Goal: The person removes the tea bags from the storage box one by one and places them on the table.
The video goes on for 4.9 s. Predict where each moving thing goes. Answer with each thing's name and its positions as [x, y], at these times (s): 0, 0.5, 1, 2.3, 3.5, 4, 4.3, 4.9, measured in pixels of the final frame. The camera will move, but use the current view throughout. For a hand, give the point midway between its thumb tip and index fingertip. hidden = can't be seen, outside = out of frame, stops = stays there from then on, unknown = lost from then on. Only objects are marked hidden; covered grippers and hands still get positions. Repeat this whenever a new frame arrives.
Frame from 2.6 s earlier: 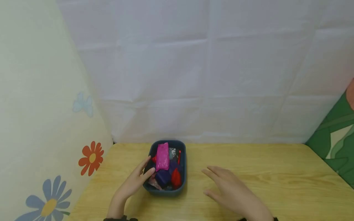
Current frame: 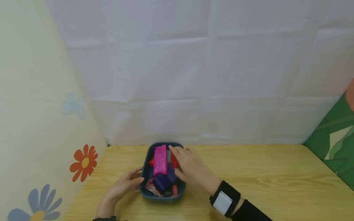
red foil tea bag: [174, 161] [188, 148] [196, 149] [196, 157] stops
bright pink tea bag: [160, 160] [160, 160] [160, 160] [160, 160] [160, 160] [160, 160] [159, 153] [159, 152]
right hand: [179, 157] [194, 145] [203, 148] [193, 149] [160, 155] [156, 173] [159, 179] [164, 177]

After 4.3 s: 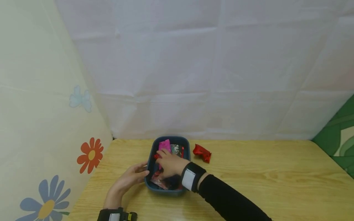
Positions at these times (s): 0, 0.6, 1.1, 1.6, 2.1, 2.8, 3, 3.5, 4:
bright pink tea bag: [164, 148] [164, 147] [163, 148] [172, 144] [186, 141] [211, 140] [217, 141] [223, 150] [223, 151]
right hand: [164, 173] [169, 171] [171, 161] [179, 154] [194, 150] [218, 147] [224, 147] [231, 155] [232, 157]

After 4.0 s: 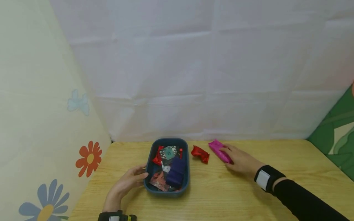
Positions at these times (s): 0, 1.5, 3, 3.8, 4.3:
dark blue tea bag: [176, 173] [176, 173] [172, 178] [172, 176] [178, 162]
right hand: [229, 157] [196, 161] [177, 184] stops

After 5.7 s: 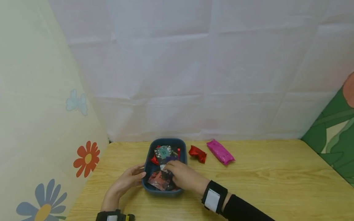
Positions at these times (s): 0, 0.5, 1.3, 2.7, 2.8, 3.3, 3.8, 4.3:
dark blue tea bag: [169, 161] [165, 161] [183, 168] [239, 153] stops
right hand: [176, 174] [173, 175] [196, 183] [253, 164] [255, 163] [255, 159] [251, 160] [249, 163]

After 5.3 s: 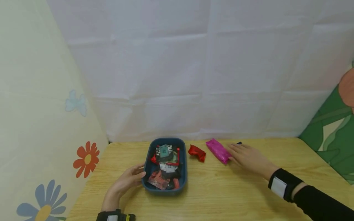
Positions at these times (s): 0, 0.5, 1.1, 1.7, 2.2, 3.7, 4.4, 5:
right hand: [236, 154] [211, 150] [194, 163] [175, 173] [168, 179] [161, 181] stops

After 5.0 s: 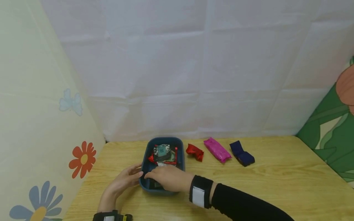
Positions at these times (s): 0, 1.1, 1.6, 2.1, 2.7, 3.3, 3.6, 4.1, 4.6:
flat black and pink tea bag: hidden [158, 184] [182, 180] [203, 175] [223, 173] [234, 164] [241, 162] [247, 151] [253, 148]
right hand: [159, 181] [167, 183] [193, 182] [214, 181] [234, 178] [246, 167] [251, 163] [271, 157] [270, 159]

